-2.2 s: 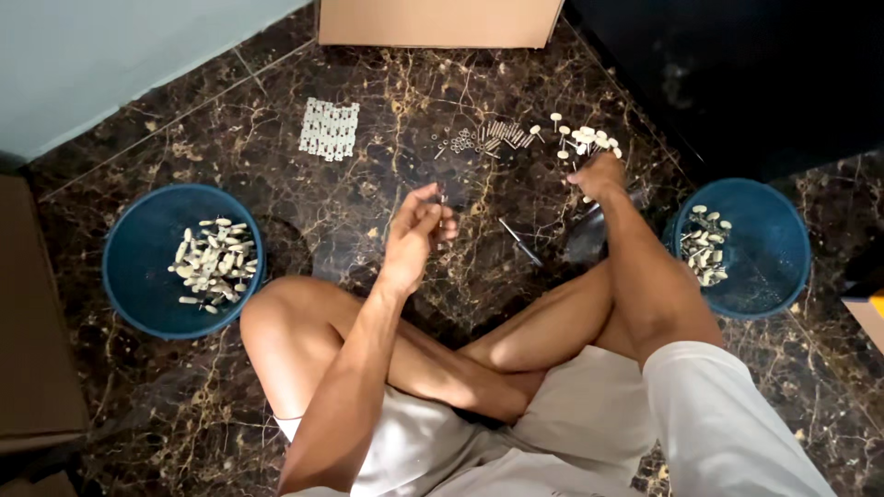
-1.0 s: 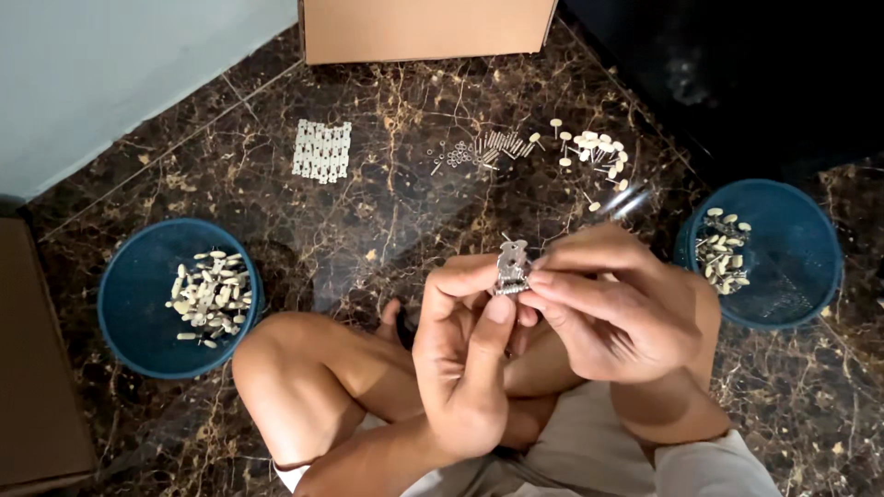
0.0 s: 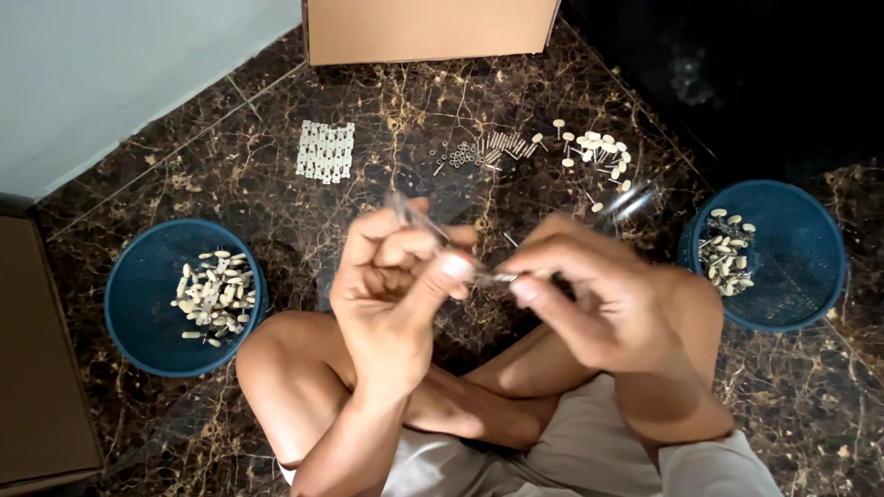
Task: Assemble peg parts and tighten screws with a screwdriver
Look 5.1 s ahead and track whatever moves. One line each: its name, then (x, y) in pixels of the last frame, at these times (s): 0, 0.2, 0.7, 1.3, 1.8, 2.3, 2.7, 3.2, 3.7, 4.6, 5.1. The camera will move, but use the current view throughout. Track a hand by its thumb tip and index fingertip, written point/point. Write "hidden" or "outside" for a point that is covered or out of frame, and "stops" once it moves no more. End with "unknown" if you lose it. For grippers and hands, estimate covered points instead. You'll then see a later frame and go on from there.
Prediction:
metal tuner mounting plate: (421, 224) (452, 225) (513, 258) (516, 252) (519, 254) (508, 262) (513, 264) (524, 261) (524, 252) (521, 250) (501, 255)
tuning peg with cream knob: (500, 277) (517, 270) (541, 265) (539, 264) (545, 274) (534, 269) (538, 276) (544, 280) (543, 266) (541, 261) (528, 269)
left hand: (475, 268)/(428, 211) (448, 245)/(443, 229) (487, 286)/(492, 277) (497, 279)/(495, 277) (496, 281)/(491, 287) (495, 291)/(485, 275) (500, 295)/(497, 267) (513, 291)/(507, 275) (506, 271)/(522, 256) (501, 273)/(508, 291) (489, 287)/(517, 275)
right hand: (518, 281)/(509, 268) (514, 292)/(500, 277) (523, 281)/(544, 258) (522, 264)/(540, 240) (525, 269)/(545, 246) (525, 260)/(533, 236) (530, 276)/(534, 244) (533, 285)/(540, 267) (525, 274)/(536, 259) (524, 273)/(534, 256) (519, 274)/(542, 249)

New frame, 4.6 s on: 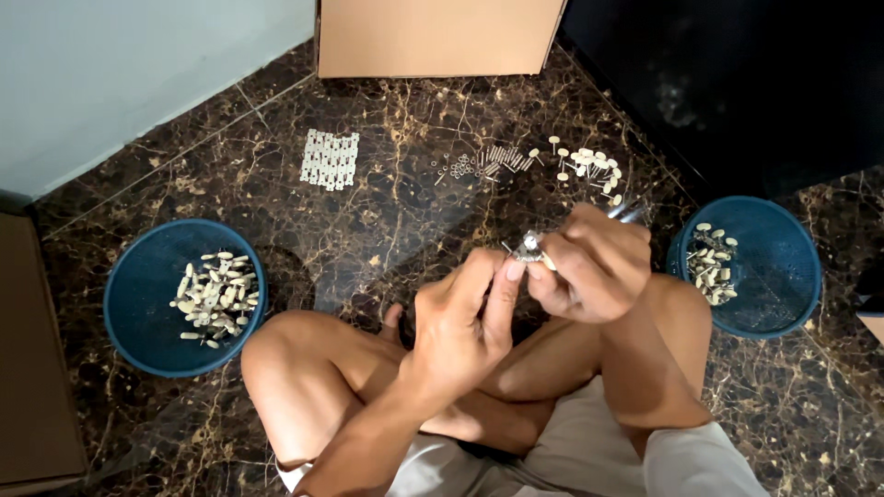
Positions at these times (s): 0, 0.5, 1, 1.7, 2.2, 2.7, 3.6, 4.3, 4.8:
metal tuner mounting plate: (529, 247) (510, 251) (519, 278) (512, 267) (507, 263) (511, 272) (517, 275) (479, 237) (473, 218)
tuning peg with cream knob: (546, 260) (534, 265) (542, 286) (538, 279) (531, 282) (583, 256) (555, 266) (540, 159) (547, 190)
left hand: (510, 268)/(515, 286) (500, 280)/(524, 272) (508, 300)/(513, 295) (506, 294)/(511, 311) (499, 297)/(509, 299) (495, 280)/(510, 311) (508, 285)/(512, 328) (478, 270)/(498, 261) (485, 257)/(499, 238)
right hand: (531, 270)/(538, 256) (527, 269)/(548, 247) (527, 289)/(551, 265) (526, 287)/(546, 259) (517, 283)/(529, 268) (599, 282)/(604, 244) (552, 278)/(533, 248) (544, 167)/(545, 161) (545, 194)/(550, 191)

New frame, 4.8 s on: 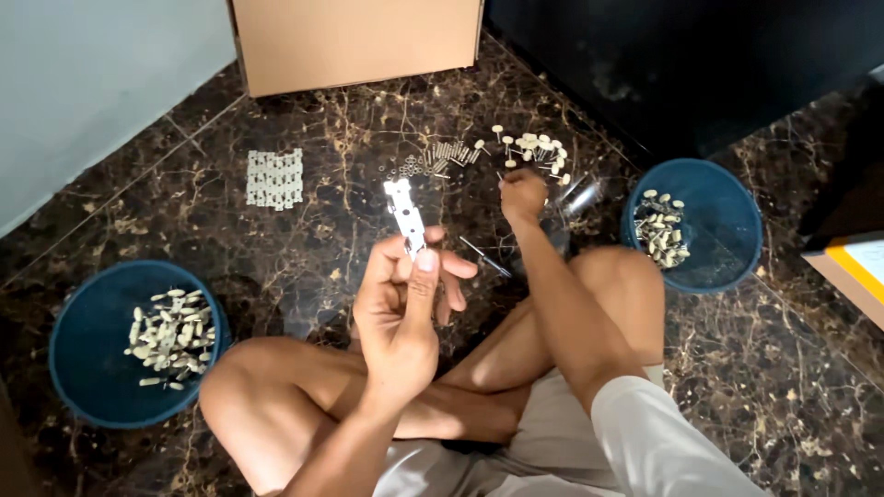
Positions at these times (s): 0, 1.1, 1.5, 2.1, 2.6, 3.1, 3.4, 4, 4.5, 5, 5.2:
metal tuner mounting plate: (406, 218) (417, 226) (460, 244) (474, 252) (495, 277) (498, 275) (486, 270) (447, 254) (432, 249) (431, 247) (427, 214)
tuning peg with cream knob: (503, 177) (529, 169) stops
tuning peg with cream knob: hidden (469, 272) (480, 241) (505, 247) (527, 267) (534, 266) (524, 262) (476, 270) (501, 196) (464, 224) (456, 230)
small black-handled screwdriver: (488, 258) (488, 258) (488, 258) (488, 258) (488, 258) (488, 258) (488, 258) (488, 258) (488, 258) (486, 234) (485, 228)
left hand: (423, 255)/(436, 234) (416, 284)/(444, 255) (446, 296)/(457, 266) (456, 304)/(472, 275) (476, 329)/(484, 291) (477, 330)/(488, 299) (459, 312)/(474, 261) (429, 285)/(444, 256) (421, 269)/(440, 257) (422, 261)/(443, 246) (430, 229)/(428, 218)
right hand: (501, 181)/(505, 178) (481, 269)/(486, 262) (484, 248)/(491, 236) (494, 253)/(514, 239) (512, 274)/(537, 254) (518, 276)/(530, 245) (512, 268)/(516, 242) (460, 270)/(471, 252) (520, 209)/(503, 201) (452, 225)/(453, 228) (449, 231)/(453, 231)

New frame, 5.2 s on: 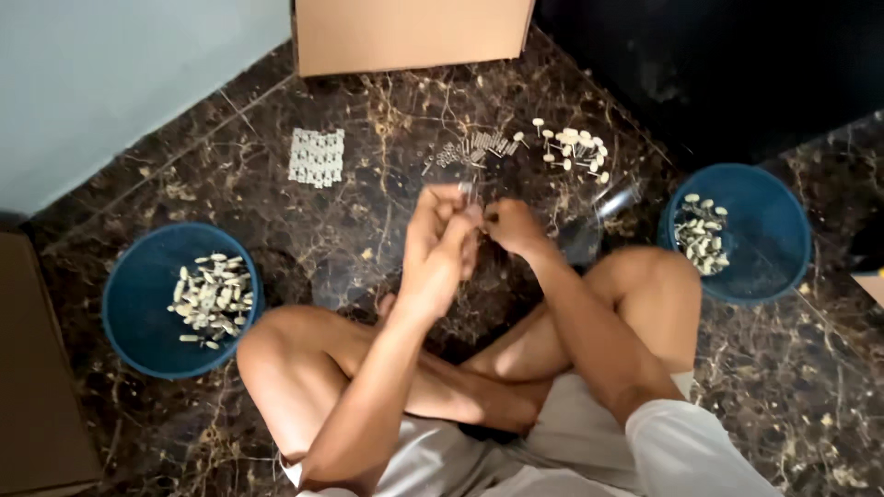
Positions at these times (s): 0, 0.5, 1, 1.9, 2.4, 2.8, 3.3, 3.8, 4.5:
metal tuner mounting plate: (468, 197) (458, 244) (461, 234) hidden hidden hidden (476, 211) (465, 193) (514, 175)
tuning peg with cream knob: (490, 220) (474, 231) (476, 228) hidden hidden hidden hidden (482, 226) (570, 176)
small black-handled screwdriver: (519, 219) (516, 215) (481, 211) hidden hidden hidden (521, 206) hidden hidden
left hand: (469, 213)/(468, 202) (455, 251)/(458, 246) (465, 255)/(471, 249) (475, 246)/(472, 244) (482, 244)/(477, 237) (478, 248)/(471, 245) (485, 221)/(479, 218) (442, 214)/(435, 194) (493, 213)/(482, 160)
right hand: (481, 222)/(485, 223) (514, 236)/(514, 235) (489, 172)/(494, 213) (477, 198)/(489, 229) (485, 189)/(496, 224) (477, 189)/(487, 224) (523, 204)/(529, 208) (475, 233)/(482, 222) (569, 179)/(572, 166)

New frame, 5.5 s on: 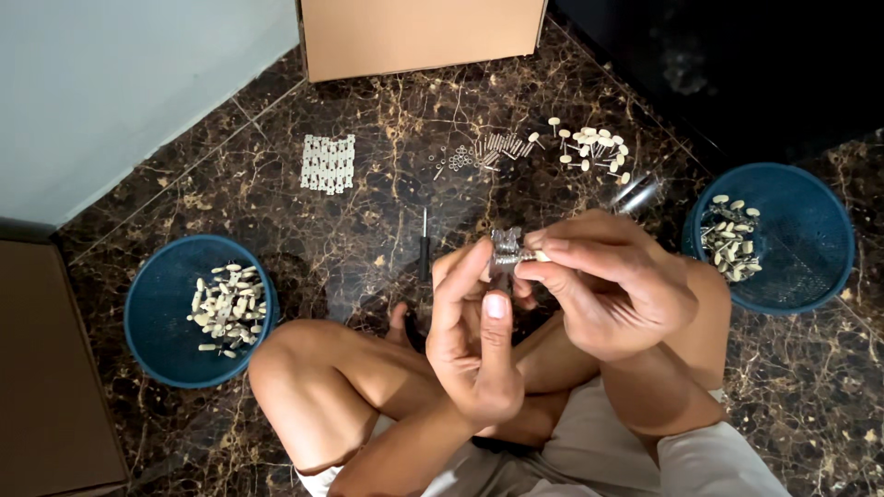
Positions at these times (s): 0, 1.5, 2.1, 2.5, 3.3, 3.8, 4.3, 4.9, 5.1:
metal tuner mounting plate: (504, 254) (507, 252) (486, 239) (493, 242) (499, 257) (500, 251) (496, 251) (461, 235) (448, 236)
tuning peg with cream knob: (537, 255) (541, 246) (516, 253) (520, 259) (529, 269) (530, 261) (532, 257) (542, 246) (586, 142)
left hand: (493, 302)/(486, 248) (483, 294)/(489, 248) (477, 262)/(490, 233) (478, 268)/(492, 243) (481, 274)/(496, 256) (489, 270)/(500, 246) (489, 266)/(503, 246) (452, 267)/(474, 240) (442, 253)/(466, 245)
right hand: (524, 262)/(550, 247) (529, 258)/(562, 236) (499, 252)/(509, 239) (505, 257)/(520, 256) (501, 269)/(510, 244) (510, 268)/(514, 254) (515, 261)/(524, 252) (545, 246)/(539, 233) (604, 133)/(603, 131)

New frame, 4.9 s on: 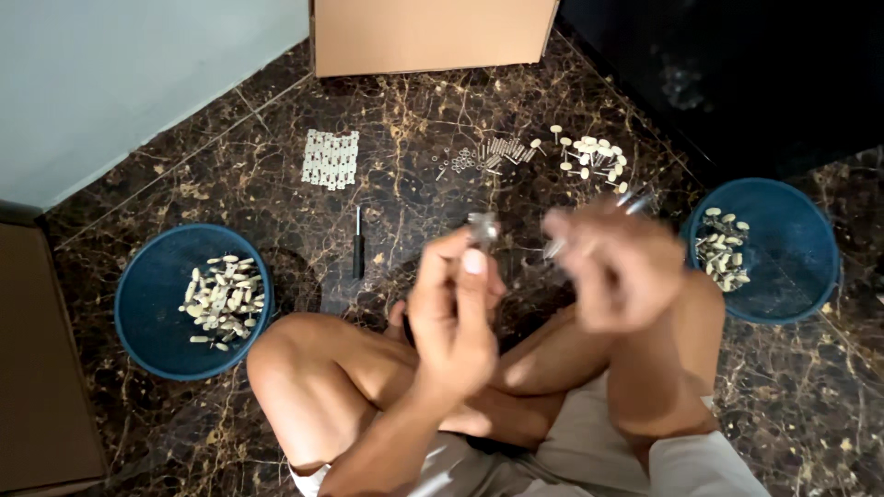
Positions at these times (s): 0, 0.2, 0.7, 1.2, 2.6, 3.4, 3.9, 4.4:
metal tuner mounting plate: (482, 231) (466, 232) (450, 185) (371, 162) (377, 174) stops
metal tuner mounting plate: (352, 159) (352, 159) (352, 159) (352, 159) (527, 201) (540, 255) (532, 274) (544, 280)
tuning peg with cream knob: (555, 247) (590, 151) (558, 184) (537, 205) (590, 258) (617, 262) (575, 284) (556, 297)
left hand: (467, 264)/(488, 238) (456, 250)/(480, 243) (443, 200)/(449, 192) (363, 166)/(360, 164) (564, 240)/(528, 161) (538, 288)/(573, 255) (512, 299)/(543, 274) (523, 310)/(545, 269)
right hand: (558, 247)/(552, 235) (608, 143)/(607, 141) (547, 201)/(548, 193) (537, 200)/(530, 199) (556, 244)/(543, 252) (653, 270)/(624, 266) (599, 268)/(591, 261) (564, 296)/(568, 294)

